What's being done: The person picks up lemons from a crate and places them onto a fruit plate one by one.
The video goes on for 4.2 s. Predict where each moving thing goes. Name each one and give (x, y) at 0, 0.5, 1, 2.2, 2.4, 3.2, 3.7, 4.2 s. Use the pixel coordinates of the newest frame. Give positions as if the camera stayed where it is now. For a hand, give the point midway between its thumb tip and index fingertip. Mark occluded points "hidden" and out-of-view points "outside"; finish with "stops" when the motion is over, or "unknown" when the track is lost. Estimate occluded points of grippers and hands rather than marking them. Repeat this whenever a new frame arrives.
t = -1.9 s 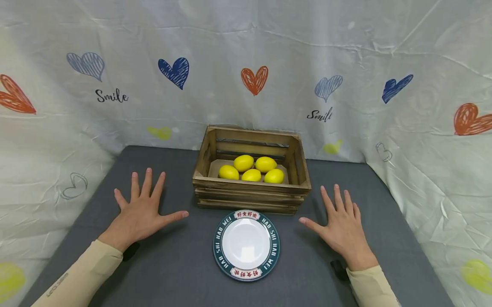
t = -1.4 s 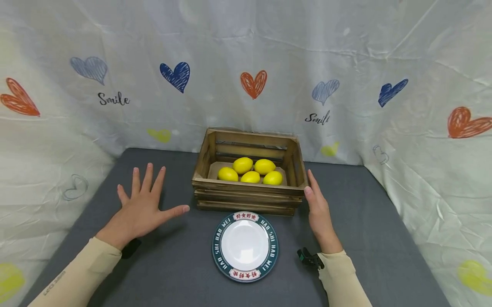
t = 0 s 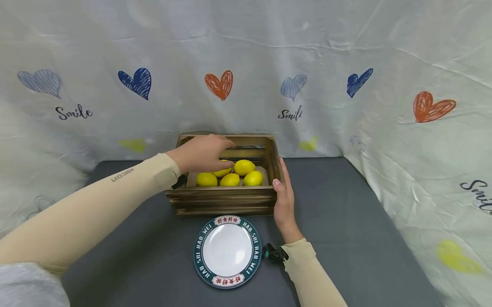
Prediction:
yellow lemon: (244, 167) (244, 167) (248, 170) (236, 163) (228, 165) (222, 192) (229, 226) (231, 232)
left hand: (232, 158) (248, 164) (250, 170) (237, 165) (228, 167) (221, 196) (229, 227) (230, 234)

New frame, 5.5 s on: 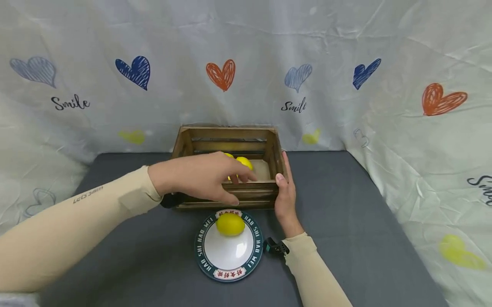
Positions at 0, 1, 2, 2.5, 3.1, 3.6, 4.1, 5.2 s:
yellow lemon: (244, 165) (244, 165) (250, 167) (247, 160) (225, 161) (207, 180) (201, 216) (208, 238)
left hand: (245, 194) (249, 166) (249, 170) (247, 164) (226, 167) (209, 186) (203, 219) (207, 241)

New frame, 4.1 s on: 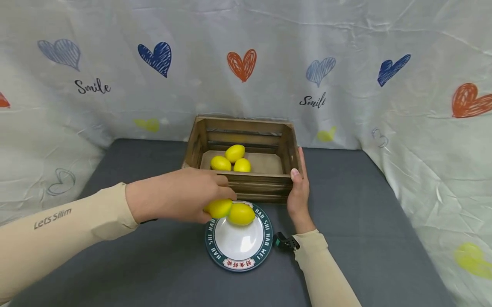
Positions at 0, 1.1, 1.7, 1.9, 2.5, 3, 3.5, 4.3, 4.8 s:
yellow lemon: (218, 207) (221, 229) (222, 230) (221, 227) (222, 223) stops
left hand: (218, 210) (220, 231) (218, 230) (218, 228) (222, 208) (236, 177) (247, 162) (247, 171) (246, 174)

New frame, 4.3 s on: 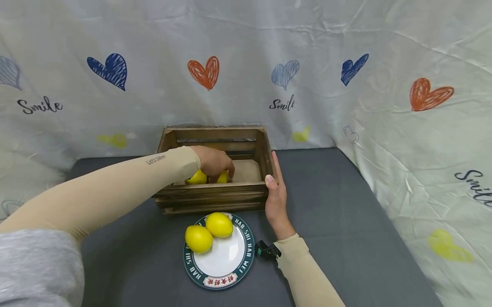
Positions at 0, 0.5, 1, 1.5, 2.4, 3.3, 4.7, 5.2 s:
yellow lemon: (221, 177) (222, 177) (224, 175) (214, 161) (223, 196) (245, 238) (242, 247) (241, 246)
left hand: (222, 180) (222, 183) (224, 177) (214, 168) (225, 205) (244, 246) (242, 253) (243, 250)

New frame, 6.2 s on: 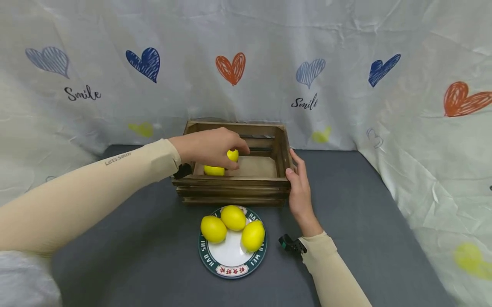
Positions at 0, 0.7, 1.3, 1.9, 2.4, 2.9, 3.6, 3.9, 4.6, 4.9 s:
yellow lemon: (230, 156) (231, 157) (234, 162) (237, 154) (233, 153) (229, 161) (236, 212) (237, 231) (237, 264) (237, 264)
left hand: (242, 162) (235, 155) (235, 164) (238, 158) (234, 158) (231, 168) (237, 214) (236, 233) (233, 266) (234, 267)

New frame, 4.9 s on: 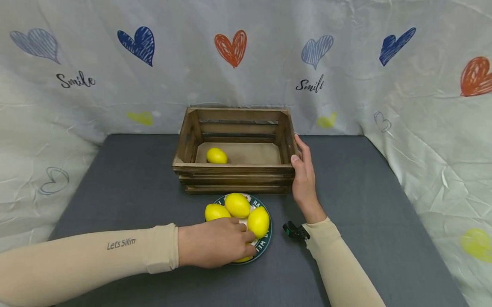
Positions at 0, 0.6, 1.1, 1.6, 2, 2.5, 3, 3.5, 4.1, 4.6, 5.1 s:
yellow lemon: (217, 156) (217, 156) (217, 156) (217, 156) (217, 156) (217, 156) (219, 158) (221, 157) (222, 158) (222, 144) (214, 150)
left hand: (239, 256) (237, 254) (232, 203) (226, 149) (225, 148) (223, 158) (222, 161) (224, 161) (224, 162) (222, 150) (216, 156)

